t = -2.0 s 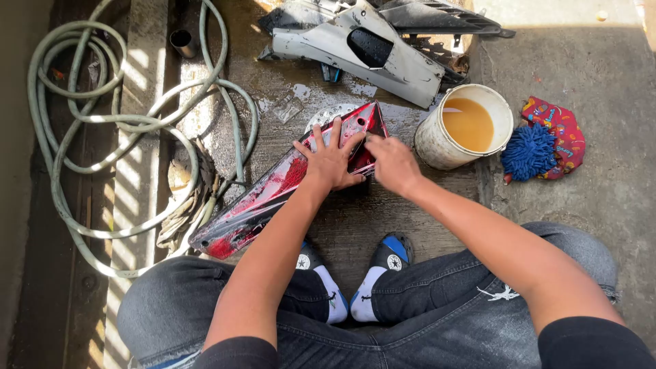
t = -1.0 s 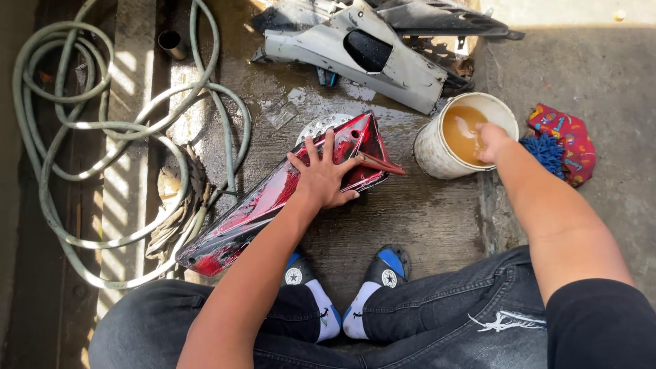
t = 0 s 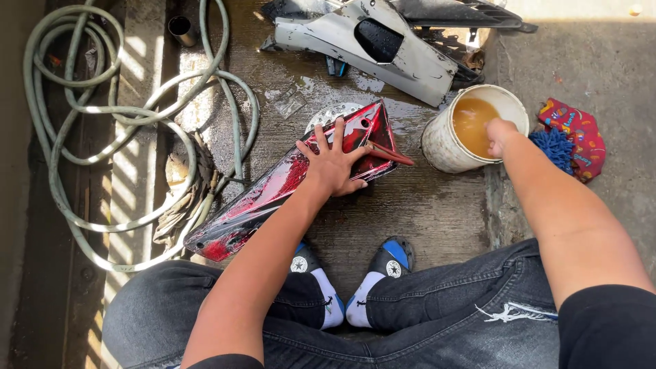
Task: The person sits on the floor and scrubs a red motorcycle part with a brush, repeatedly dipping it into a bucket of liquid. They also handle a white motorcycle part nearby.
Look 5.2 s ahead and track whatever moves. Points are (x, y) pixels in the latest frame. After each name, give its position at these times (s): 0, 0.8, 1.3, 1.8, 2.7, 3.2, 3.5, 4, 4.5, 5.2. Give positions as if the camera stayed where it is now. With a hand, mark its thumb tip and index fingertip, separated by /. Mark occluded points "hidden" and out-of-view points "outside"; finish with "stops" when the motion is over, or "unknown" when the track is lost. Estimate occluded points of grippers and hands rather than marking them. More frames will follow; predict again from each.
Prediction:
small gray scrubbing pad: hidden hidden hidden (370, 134) (361, 150) (356, 169) (360, 164) (353, 165) (363, 155) (355, 158)
left hand: (364, 183)/(367, 147) (366, 176)/(364, 139) (354, 189)/(351, 126) (352, 186)/(348, 129) (354, 188)/(348, 130) stops
right hand: (486, 123)/(490, 126) (379, 154)/(373, 139) (375, 153)/(371, 142) (378, 152)/(369, 141) (378, 158)/(363, 154) (376, 175)/(362, 173) (377, 172)/(363, 170) (370, 175)/(356, 170) (380, 165)/(366, 159) (373, 168)/(356, 164)

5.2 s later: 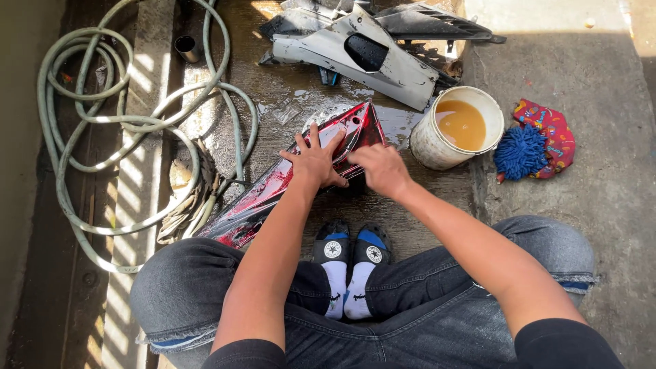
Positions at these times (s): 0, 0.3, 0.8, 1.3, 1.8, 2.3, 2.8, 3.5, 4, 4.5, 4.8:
small gray scrubbing pad: (350, 155) (347, 166) (375, 138) (377, 142) (375, 117) (373, 108) (374, 102) (368, 141) (364, 143) stops
right hand: (367, 163)/(351, 160) (367, 172)/(353, 172) (390, 149)/(373, 145) (387, 155)/(375, 146) (384, 130)/(370, 128) (383, 121)/(372, 115) (385, 116)/(371, 108) (380, 153)/(365, 147) (376, 155)/(363, 148) stops

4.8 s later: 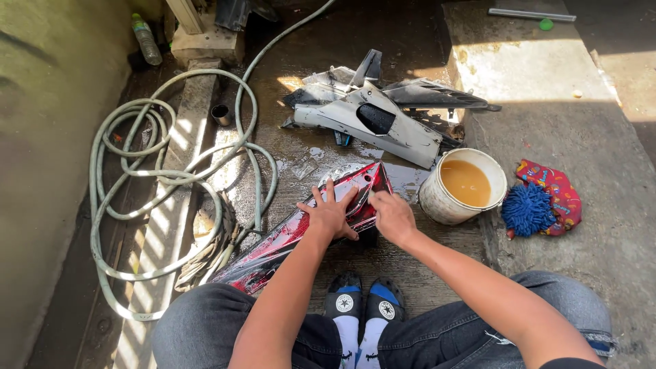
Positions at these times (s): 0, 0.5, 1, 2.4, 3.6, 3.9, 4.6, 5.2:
red and black motorcycle fairing panel: (297, 231) (299, 229) (298, 227) (296, 227) (299, 226) (305, 222) (320, 209) (332, 204)
small gray scrubbing pad: (371, 195) (369, 200) (376, 186) (362, 222) (379, 205) (379, 208) (398, 184) (405, 179)
left hand: (357, 239)/(354, 188) (358, 236)/(355, 187) (358, 235)/(355, 185) (357, 234)/(353, 185) (361, 233)/(352, 181) (352, 245)/(351, 185) (359, 235)/(350, 176) (367, 219)/(352, 174)
right hand: (381, 206)/(369, 200) (379, 213)/(368, 204) (386, 200)/(375, 192) (374, 230)/(364, 227) (384, 221)/(374, 210) (383, 225)/(373, 212) (401, 201)/(392, 187) (407, 194)/(400, 182)

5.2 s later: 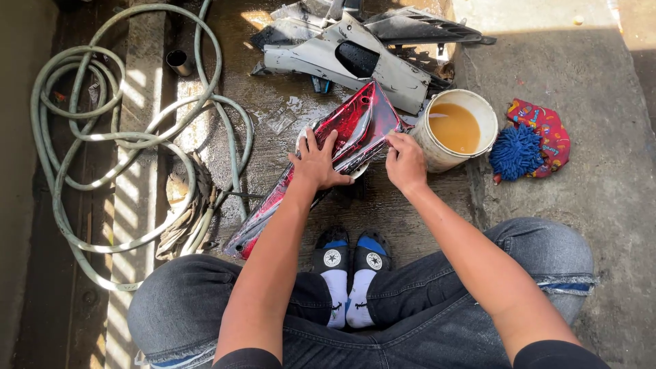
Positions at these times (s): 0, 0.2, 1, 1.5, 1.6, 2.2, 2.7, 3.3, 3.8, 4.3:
small gray scrubbing pad: (390, 135) (389, 136) hidden hidden hidden (353, 161) (367, 140) (366, 139) (365, 138) (357, 152)
left hand: (351, 181)/(332, 133) (347, 186)/(332, 134) (346, 186)/(320, 139) stops
right hand: (392, 151)/(384, 139) (392, 150)/(384, 139) (387, 154)/(375, 142) (399, 146)/(388, 132) (402, 143)/(395, 129) (362, 178)/(349, 167) (373, 156)/(363, 146) (357, 169)/(344, 163) (373, 155)/(361, 145) (366, 168)/(353, 161)

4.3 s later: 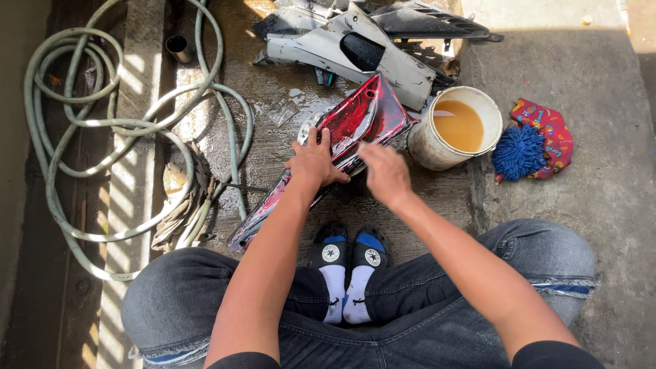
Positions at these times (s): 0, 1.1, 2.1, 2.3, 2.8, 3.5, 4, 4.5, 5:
right hand: (371, 162)/(358, 155) (364, 174)/(353, 165) (390, 148)/(380, 137) (372, 163)/(358, 157) (379, 154)/(366, 146) (375, 154)/(361, 148) (364, 171)/(348, 167) (378, 157)/(365, 149) (362, 174)/(348, 169)

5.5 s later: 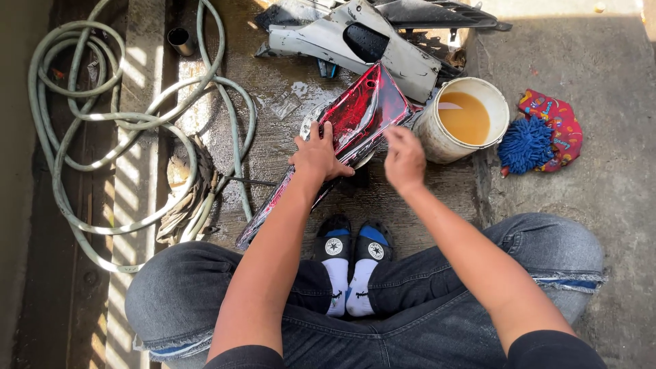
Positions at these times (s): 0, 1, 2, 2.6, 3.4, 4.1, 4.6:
small gray scrubbing pad: hidden hidden (368, 132) hidden hidden (372, 141) (355, 151)
right hand: (394, 142)/(381, 134) (399, 140)/(385, 131) (377, 144)/(363, 141) (367, 164)/(354, 163) (378, 158)/(367, 151) (379, 156)/(367, 149) (365, 161)/(354, 159)

